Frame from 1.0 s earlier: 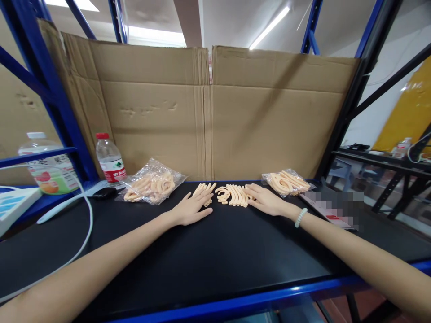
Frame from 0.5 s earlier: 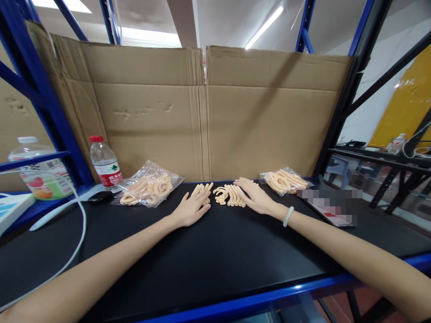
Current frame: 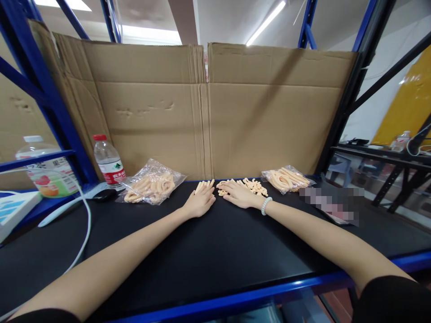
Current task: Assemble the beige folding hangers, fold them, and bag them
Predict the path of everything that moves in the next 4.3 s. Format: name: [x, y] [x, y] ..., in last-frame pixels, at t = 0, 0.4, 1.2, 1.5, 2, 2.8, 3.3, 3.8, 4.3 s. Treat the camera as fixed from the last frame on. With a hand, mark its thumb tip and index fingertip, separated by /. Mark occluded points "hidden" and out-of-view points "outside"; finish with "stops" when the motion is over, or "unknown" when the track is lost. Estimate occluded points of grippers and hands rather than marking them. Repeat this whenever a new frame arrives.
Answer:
beige hanger arm: [199, 187] [199, 187] [197, 192] [193, 193] [190, 191] [204, 202] [204, 202] [204, 199] [203, 198]
beige hanger hook: hidden hidden [227, 180] [231, 189] [231, 200] [225, 210] [231, 201] [227, 212] [218, 192]
left hand: [215, 198]/[216, 188] [195, 194]/[199, 187] [197, 198]/[199, 200] [187, 199]/[189, 201] [203, 196]/[201, 191] [219, 209]/[216, 205] [222, 211]/[217, 208] stops
right hand: [223, 197]/[216, 189] [228, 189]/[223, 187] [229, 180]/[226, 179] [231, 189]/[228, 186] [231, 203]/[233, 196] [229, 210]/[228, 209] [225, 211]/[229, 211] [224, 208]/[225, 210] [237, 192]/[236, 192]

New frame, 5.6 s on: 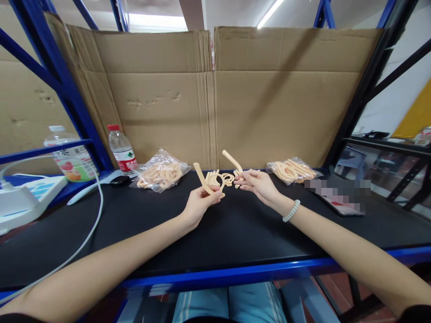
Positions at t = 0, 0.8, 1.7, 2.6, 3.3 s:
beige hanger arm: [203, 179] [201, 188] [200, 184] [213, 204] [215, 205]
beige hanger hook: [219, 179] [221, 194] [218, 183] [225, 190] [231, 190]
beige hanger arm: [234, 161] [234, 178] [227, 176] [249, 203] [251, 203]
left hand: [223, 193]/[220, 190] [225, 201]/[222, 197] [226, 199]/[220, 196] [209, 194]/[205, 190] [206, 206]/[204, 207]
right hand: [241, 174]/[241, 176] [228, 196]/[226, 192] [223, 200]/[227, 197] [262, 199]/[261, 196] [265, 202]/[263, 201]

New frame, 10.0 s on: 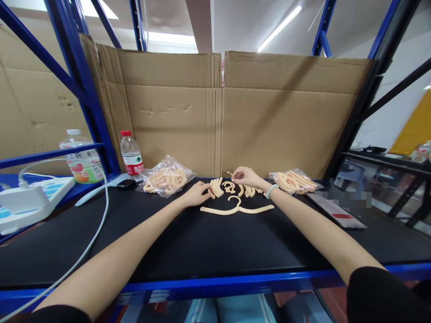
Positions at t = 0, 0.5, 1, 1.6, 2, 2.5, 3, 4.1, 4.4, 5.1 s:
beige hanger arm: [211, 188] [209, 185] [203, 180] [214, 182] [216, 188] [218, 190] [219, 193] [218, 180] [215, 180] [207, 178]
beige hanger hook: [231, 175] [242, 187] [243, 183] [248, 176] [245, 179] [242, 181] [241, 181] [237, 180] [231, 178] [224, 173]
beige hanger arm: [241, 189] hidden hidden hidden hidden hidden hidden hidden hidden [239, 178]
left hand: [211, 194]/[214, 193] [210, 192]/[207, 196] [195, 188]/[199, 181] [234, 193]/[224, 188] [237, 198]/[231, 194] [237, 200]/[232, 196] [237, 201]/[233, 199] [235, 201]/[233, 196] [236, 198]/[233, 196] [231, 190]/[228, 189]
right hand: [233, 181]/[233, 180] [243, 182]/[241, 181] [245, 186]/[245, 179] [241, 191]/[241, 188] [240, 193]/[239, 193] [240, 197]/[239, 196] [240, 197]/[240, 197] [239, 190]/[238, 194] [244, 183]/[240, 184] [246, 177]/[242, 178]

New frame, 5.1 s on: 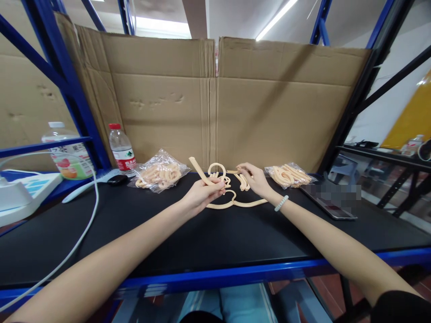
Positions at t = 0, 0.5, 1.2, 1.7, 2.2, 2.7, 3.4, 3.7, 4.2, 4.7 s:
beige hanger arm: [201, 172] [208, 175] [209, 176] [210, 179] [209, 179] [209, 179] [219, 200] [221, 206] [223, 204] [220, 197]
beige hanger hook: [218, 167] [219, 171] [217, 178] [217, 177] [217, 177] [218, 177] [231, 183] [233, 187] [233, 189] [230, 184]
beige hanger arm: [234, 172] [230, 166] [240, 170] [238, 172] [237, 173] [235, 171] [247, 200] [248, 204] [247, 204] [244, 197]
left hand: [225, 184]/[222, 183] [229, 189]/[223, 187] [227, 193]/[224, 189] [229, 197]/[225, 193] [230, 196]/[224, 192] [231, 193]/[223, 190] [211, 199]/[208, 197] [213, 212]/[210, 209] [216, 207]/[217, 207] [213, 198]/[214, 200]
right hand: [241, 171]/[236, 172] [236, 181]/[237, 178] [232, 188]/[230, 183] [231, 189]/[229, 187] [229, 192]/[229, 189] [228, 192]/[234, 191] [257, 201]/[259, 195] [257, 210]/[259, 205] [255, 209]/[253, 205] [249, 200]/[249, 199]

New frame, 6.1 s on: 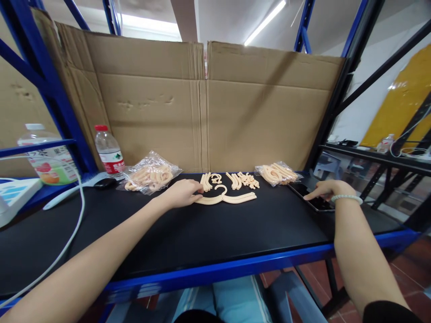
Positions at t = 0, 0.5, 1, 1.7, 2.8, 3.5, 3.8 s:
beige hanger arm: [203, 180] [203, 180] [203, 180] [203, 181] [201, 180] [197, 170] [198, 171]
beige hanger hook: [216, 178] [216, 178] [216, 178] [216, 175] [218, 173] [235, 162] [224, 175]
smartphone: hidden [325, 188] [315, 182] stops
left hand: [201, 196]/[202, 195] [200, 196]/[201, 196] [201, 195]/[202, 197] [203, 182]/[201, 181] [201, 183]/[200, 180] [195, 178]/[197, 172] [201, 177]/[205, 175]

